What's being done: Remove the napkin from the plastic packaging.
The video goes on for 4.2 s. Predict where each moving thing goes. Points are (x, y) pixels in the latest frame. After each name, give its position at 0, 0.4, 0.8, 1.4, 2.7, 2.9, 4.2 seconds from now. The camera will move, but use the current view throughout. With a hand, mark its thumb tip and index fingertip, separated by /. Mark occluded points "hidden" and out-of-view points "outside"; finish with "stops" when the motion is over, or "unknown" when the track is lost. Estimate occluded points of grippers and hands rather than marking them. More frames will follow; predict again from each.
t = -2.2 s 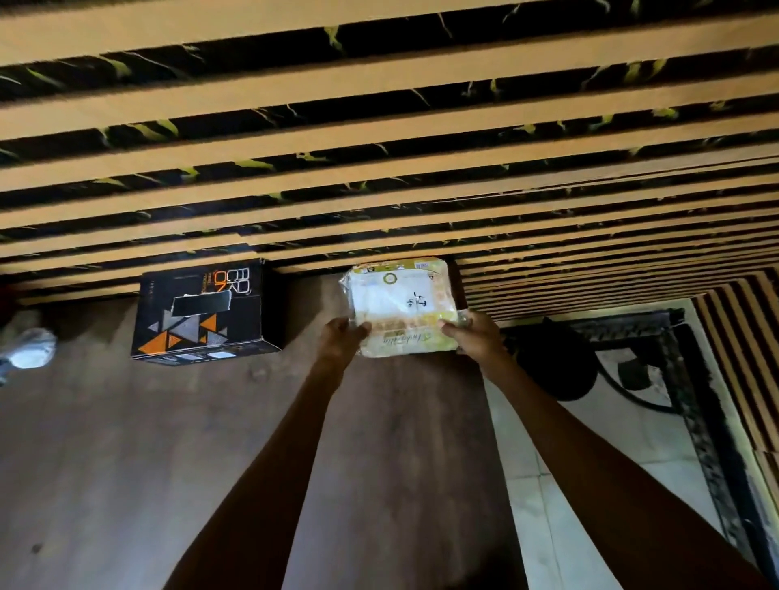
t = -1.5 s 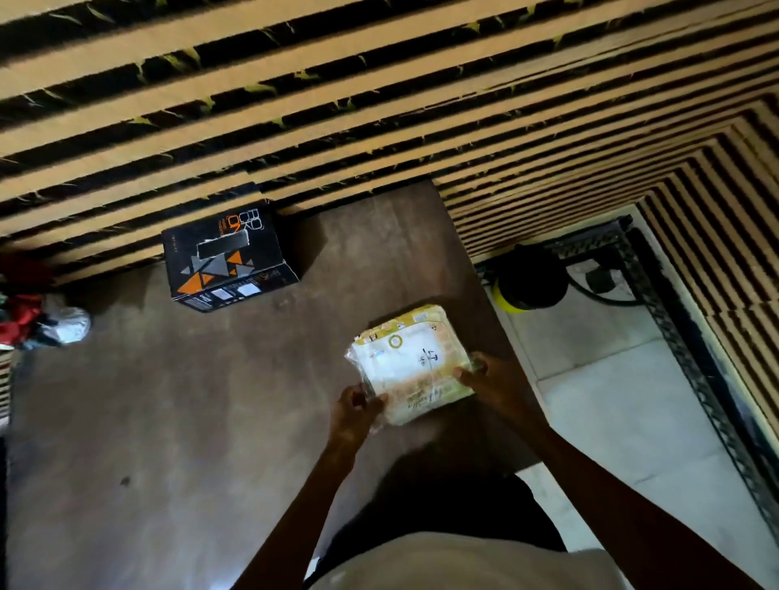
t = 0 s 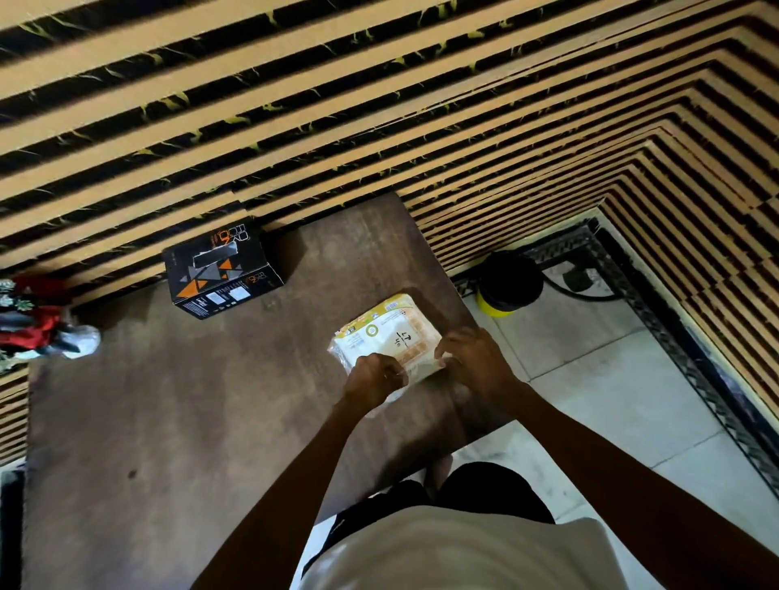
clear plastic packaging with yellow edge: (387, 344) (391, 346) (405, 347) (404, 340) (392, 353) (393, 350) (385, 299)
stack of white napkins with orange border: (389, 342) (396, 341) (409, 340) (405, 339) (384, 352) (384, 349) (415, 370)
left hand: (401, 382)/(401, 380) (399, 355)/(399, 364) (413, 357)/(419, 361) (391, 364)/(379, 345) (347, 347)/(345, 352) (357, 346)/(362, 352) (347, 318)/(349, 324)
right hand: (447, 368)/(442, 361) (449, 391)/(443, 381) (452, 392)/(441, 375) (416, 347)/(420, 346) unknown

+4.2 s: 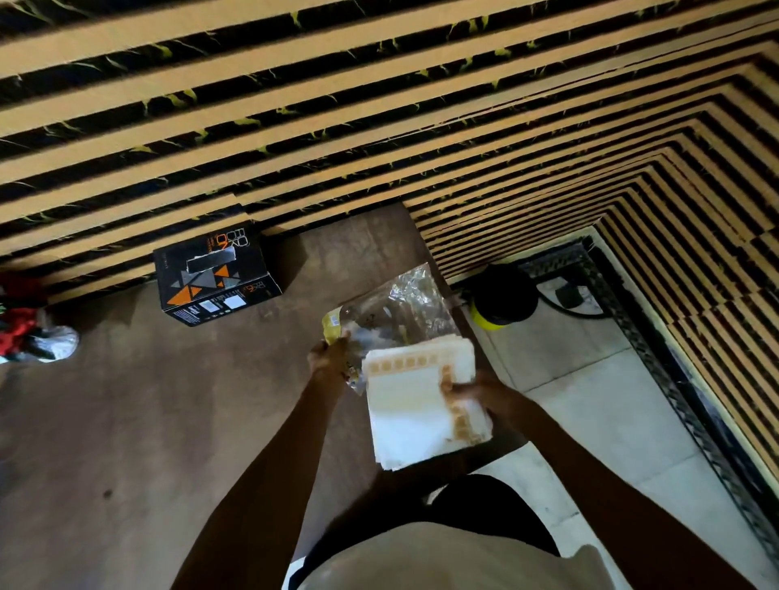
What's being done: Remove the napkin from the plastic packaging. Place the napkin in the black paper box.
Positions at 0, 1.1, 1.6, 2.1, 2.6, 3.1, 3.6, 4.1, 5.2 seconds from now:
stack of white napkins with orange border: (424, 401) (407, 417) (445, 415) (426, 421) (441, 427) (434, 412) (438, 411) (432, 415) (432, 415)
black paper box with orange triangles: (215, 274) (215, 274) (215, 274) (215, 274) (215, 274) (215, 274) (215, 274) (215, 274) (244, 408)
left hand: (350, 335)/(351, 341) (354, 370)/(349, 365) (353, 365)/(353, 371) (359, 363)/(359, 358) (357, 372)/(358, 370) (363, 373)/(360, 364) (344, 364)/(323, 355) (213, 308)/(204, 304) (197, 457)/(175, 438)
right hand: (444, 392)/(438, 385) (420, 415)/(413, 386) (461, 408)/(461, 386) (441, 419)/(435, 411) (458, 429)/(440, 414) (454, 407)/(449, 400) (457, 370)/(467, 350) (286, 301)/(284, 298) (274, 430)/(289, 394)

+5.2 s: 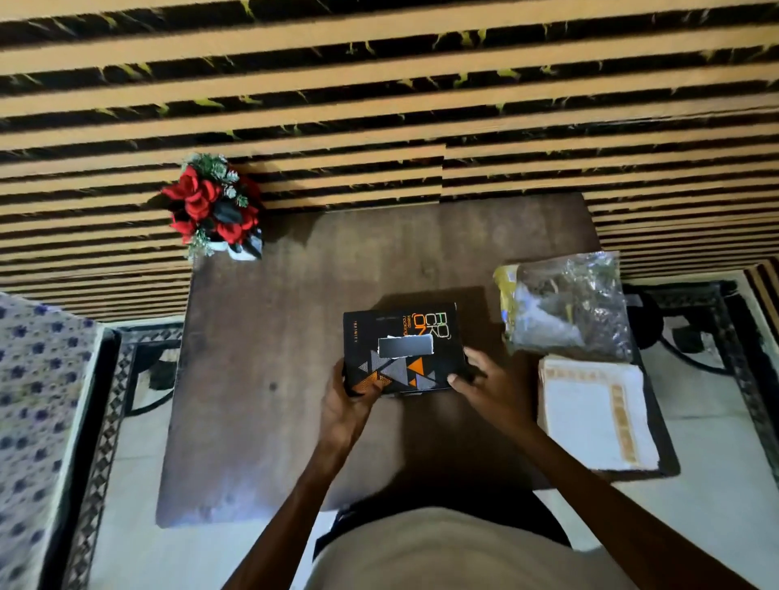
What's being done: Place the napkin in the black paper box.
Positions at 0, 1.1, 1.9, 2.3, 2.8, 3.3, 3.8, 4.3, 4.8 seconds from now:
stack of white napkins with orange border: (596, 412) (596, 412) (596, 412) (596, 412) (589, 411) (593, 414) (581, 408) (525, 404) (502, 399)
black paper box with orange triangles: (404, 350) (400, 382) (396, 384) (390, 386) (391, 388) (384, 387) (385, 387) (383, 387) (388, 391)
left hand: (384, 381)/(360, 358) (459, 429)/(454, 358) (466, 395)/(462, 367) (467, 439)/(459, 355) (484, 438)/(468, 349) (471, 442)/(465, 356) (471, 444)/(466, 355) (466, 432)/(463, 356) (474, 426)/(462, 353)
right hand: (450, 379)/(461, 351) (466, 385)/(465, 382) (487, 404)/(498, 387) (524, 387)/(523, 386) (619, 406)/(648, 404) (622, 424)/(617, 418) (609, 421)/(594, 419) (565, 422)/(558, 421) (546, 397)/(544, 396)

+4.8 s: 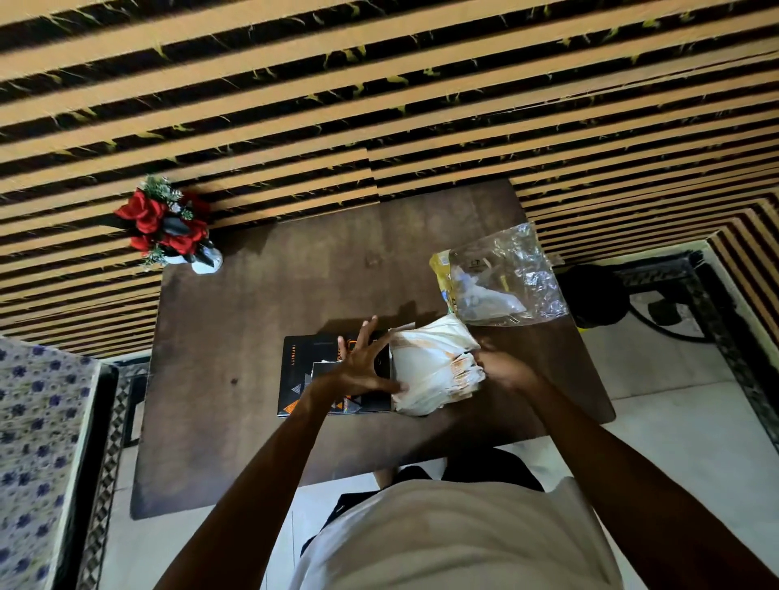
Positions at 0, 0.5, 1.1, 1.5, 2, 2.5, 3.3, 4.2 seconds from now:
stack of white napkins with orange border: (433, 365) (425, 365) (421, 367) (416, 368) (413, 370) (399, 368) (370, 366) (312, 362)
left hand: (404, 390)/(394, 328) (397, 383)/(391, 322) (377, 410)/(377, 329) (380, 407)/(377, 328) (380, 406)/(376, 329) (377, 406)/(372, 327) (324, 409)/(312, 328) (326, 408)/(314, 327)
right hand: (473, 358)/(466, 355) (442, 371)/(446, 361) (443, 370)/(436, 372) (430, 371)/(430, 370) (427, 372)/(423, 372) (409, 369)/(407, 366) (388, 372)/(383, 360) (369, 362)/(359, 374)

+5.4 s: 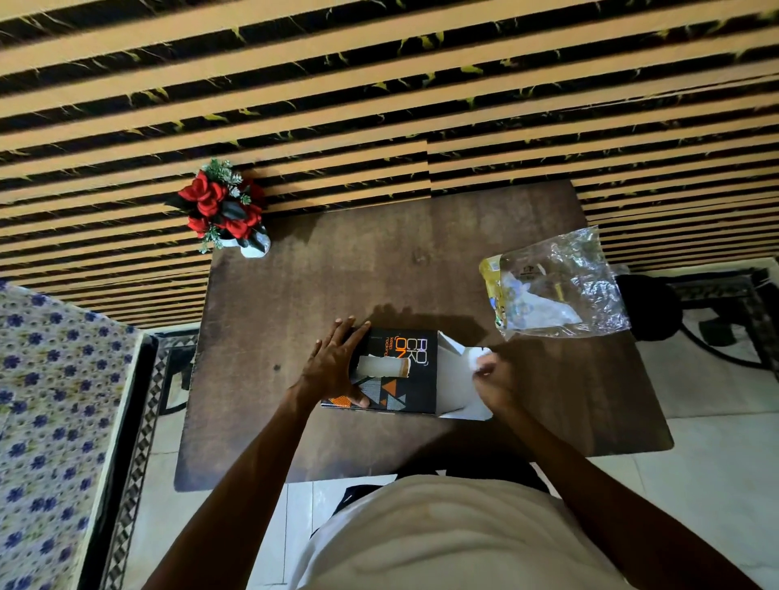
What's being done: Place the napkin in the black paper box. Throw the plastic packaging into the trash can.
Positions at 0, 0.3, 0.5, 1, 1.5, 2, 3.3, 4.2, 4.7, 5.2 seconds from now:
clear plastic packaging with yellow edge: (555, 287) (555, 287) (555, 287) (555, 287) (555, 287) (555, 287) (547, 288) (699, 282) (686, 296) (615, 315)
stack of white napkins with orange border: (385, 366) (385, 366) (385, 366) (376, 359) (370, 354) (367, 224) (377, 202) (377, 202) hidden hidden
black paper box with orange triangles: (381, 371) (383, 370) (381, 368) (389, 363) (384, 358) (381, 244) (376, 215) (376, 215) hidden hidden
left hand: (368, 407)/(363, 321) (403, 406)/(387, 322) (457, 410)/(447, 325) (426, 362)/(411, 322) (357, 368)/(340, 346) (352, 244)/(339, 221) (525, 293)/(497, 271) (698, 286)/(695, 269) (677, 288)/(674, 283) (618, 303)/(628, 297)
right hand: (475, 375)/(473, 367) (467, 383)/(488, 372) (476, 382)/(490, 362) (445, 356)/(448, 347) (421, 357)/(433, 338) (405, 246)/(433, 242) (556, 292)/(582, 280) (718, 292)/(737, 242) (697, 296)/(702, 298) (626, 323)/(621, 311)

